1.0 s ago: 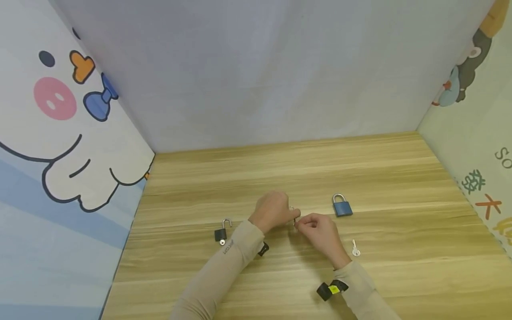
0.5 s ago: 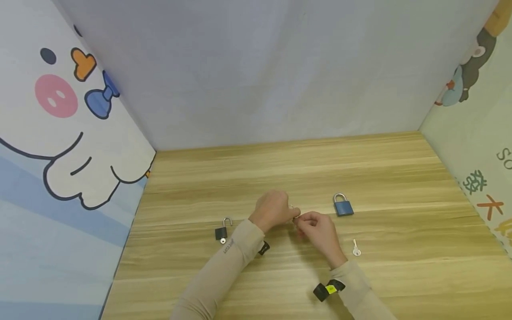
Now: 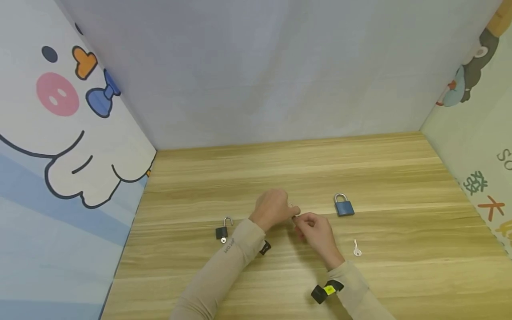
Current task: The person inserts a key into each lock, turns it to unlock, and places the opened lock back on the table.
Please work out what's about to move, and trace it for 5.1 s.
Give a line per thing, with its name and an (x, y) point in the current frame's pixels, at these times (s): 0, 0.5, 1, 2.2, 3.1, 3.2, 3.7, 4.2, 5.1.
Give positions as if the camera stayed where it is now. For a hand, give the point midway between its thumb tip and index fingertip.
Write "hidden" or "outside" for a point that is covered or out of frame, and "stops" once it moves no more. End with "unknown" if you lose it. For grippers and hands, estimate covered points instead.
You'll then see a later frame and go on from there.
small brass padlock: (291, 209) (291, 209) (291, 208) (290, 216) (290, 220) (290, 220) (258, 225) stops
small silver key: (296, 217) (295, 217) (294, 217) (291, 226) (292, 231) (291, 231) (274, 232) (257, 233) (257, 233)
left hand: (284, 207) (284, 207) (284, 206) (283, 214) (283, 216) (283, 216) (304, 207) (331, 203) (338, 204)
right hand: (289, 217) (288, 217) (287, 216) (301, 218) (315, 225) (318, 226) (337, 230) (351, 236) (351, 245)

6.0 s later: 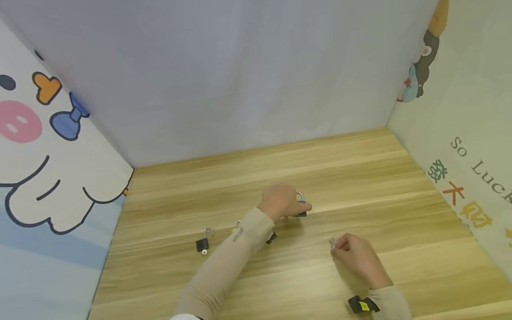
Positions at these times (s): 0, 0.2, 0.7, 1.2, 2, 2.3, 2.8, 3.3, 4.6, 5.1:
blue padlock: (300, 208) (299, 209) (299, 209) (300, 210) (297, 207) (296, 208) (296, 205) (295, 208) (300, 219) (301, 220)
long silver key: (333, 244) (327, 244) (302, 233) (299, 226) (296, 222) (294, 222) (294, 220) (293, 221) (298, 231) (299, 231)
left hand: (294, 205) (293, 205) (292, 205) (293, 206) (291, 205) (290, 207) (291, 206) (288, 206) (294, 214) (295, 216)
right hand: (326, 244) (321, 242) (299, 230) (296, 223) (290, 221) (289, 221) (289, 218) (288, 221) (311, 222) (311, 223)

